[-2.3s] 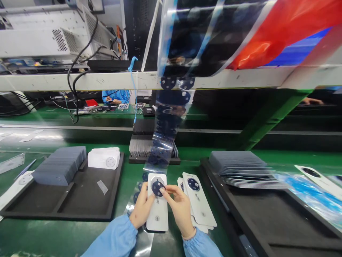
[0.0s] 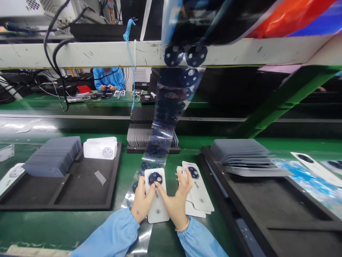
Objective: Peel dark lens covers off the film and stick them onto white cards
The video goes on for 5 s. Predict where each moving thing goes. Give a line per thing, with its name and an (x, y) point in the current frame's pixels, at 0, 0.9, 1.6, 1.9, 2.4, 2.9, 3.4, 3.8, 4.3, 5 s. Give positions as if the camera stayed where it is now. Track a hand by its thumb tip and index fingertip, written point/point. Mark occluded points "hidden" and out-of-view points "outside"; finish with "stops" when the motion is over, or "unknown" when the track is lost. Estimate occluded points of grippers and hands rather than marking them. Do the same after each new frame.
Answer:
white phone-back card: (157, 196) (157, 201) (158, 198) (153, 189) (193, 188) (198, 190) stops
dark round lens cover: (156, 179) (157, 183) (155, 179) (149, 172) (191, 175) stops
white phone-back card: (99, 149) (99, 149) (99, 149) (99, 149) (99, 149) (99, 151) (98, 151) (98, 152) (119, 173) (132, 178)
dark round lens cover: hidden hidden hidden hidden (132, 203) (129, 210) (126, 218) (129, 208) (129, 208) (133, 242)
left hand: (156, 183)/(151, 184) (154, 181)/(155, 180) (156, 182)/(153, 182) (153, 179)/(149, 175) (116, 158)/(111, 144) (103, 157)/(104, 145) (102, 153)/(99, 151) (96, 150)/(93, 150) (117, 163)/(119, 163) (128, 168)/(128, 168)
right hand: (160, 182)/(172, 171) (155, 182)/(155, 177) (160, 178)/(154, 175) (150, 193)/(159, 168) (183, 187)/(190, 174) (123, 224)/(127, 199) (125, 221)/(124, 209) (131, 210)/(127, 201) (136, 213)/(126, 206) (130, 243)/(136, 231)

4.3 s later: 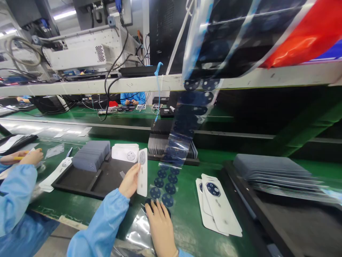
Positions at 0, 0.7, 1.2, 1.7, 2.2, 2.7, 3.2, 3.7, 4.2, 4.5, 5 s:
white phone-back card: (143, 172) (153, 178) (161, 180) (168, 192) (169, 193) (169, 193) (170, 197) (171, 201) (169, 198) (173, 201) (167, 192)
dark round lens cover: (148, 208) (153, 231) (172, 181) (171, 179) (171, 179) (170, 179) (168, 183) (170, 186) (167, 182) (171, 185) (163, 176)
left hand: (141, 164)/(142, 165) (150, 169)/(149, 170) (158, 174)/(155, 175) (167, 184)/(165, 184) (168, 185)/(168, 184) (168, 185)/(167, 185) (168, 184)/(168, 183) (174, 191)/(170, 185) (166, 181)/(166, 183) (171, 190)/(170, 188) (165, 186)/(164, 177)
right hand: (154, 214)/(145, 205) (151, 230)/(156, 224) (173, 177)/(178, 180) (173, 179)/(178, 182) (172, 178)/(177, 182) (172, 178)/(176, 183) (168, 181)/(172, 185) (170, 177)/(171, 181) (166, 183)/(167, 177) (169, 178)/(170, 180) (165, 189)/(172, 172)

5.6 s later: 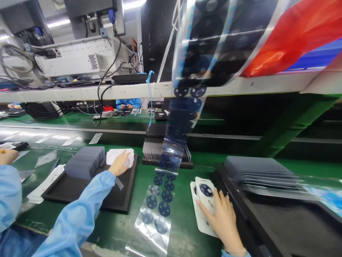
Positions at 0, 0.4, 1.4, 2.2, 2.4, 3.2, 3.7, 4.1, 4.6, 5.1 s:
white phone-back card: (120, 158) (120, 157) (156, 202) (166, 205) (166, 204) (166, 205) (166, 206) (165, 209) (162, 209) (176, 203)
dark round lens cover: (164, 209) (163, 217) (167, 243) (165, 190) (165, 190) (165, 191) (164, 191) (165, 195) (163, 193) (175, 188)
left hand: (130, 168)/(133, 154) (125, 163)/(125, 153) (158, 185)/(155, 190) (162, 190)/(162, 188) (162, 191)/(162, 188) (163, 191)/(162, 189) (164, 192)/(161, 190) (168, 197)/(161, 193) (162, 191)/(159, 191) (164, 186)/(168, 185)
right hand: (199, 198)/(211, 186) (158, 225)/(157, 206) (165, 236)/(170, 235) (166, 186)/(170, 190) (166, 186)/(170, 191) (166, 187)/(170, 191) (165, 190)/(169, 192) (164, 188)/(168, 189) (163, 194)/(162, 185) (173, 210)/(183, 186)

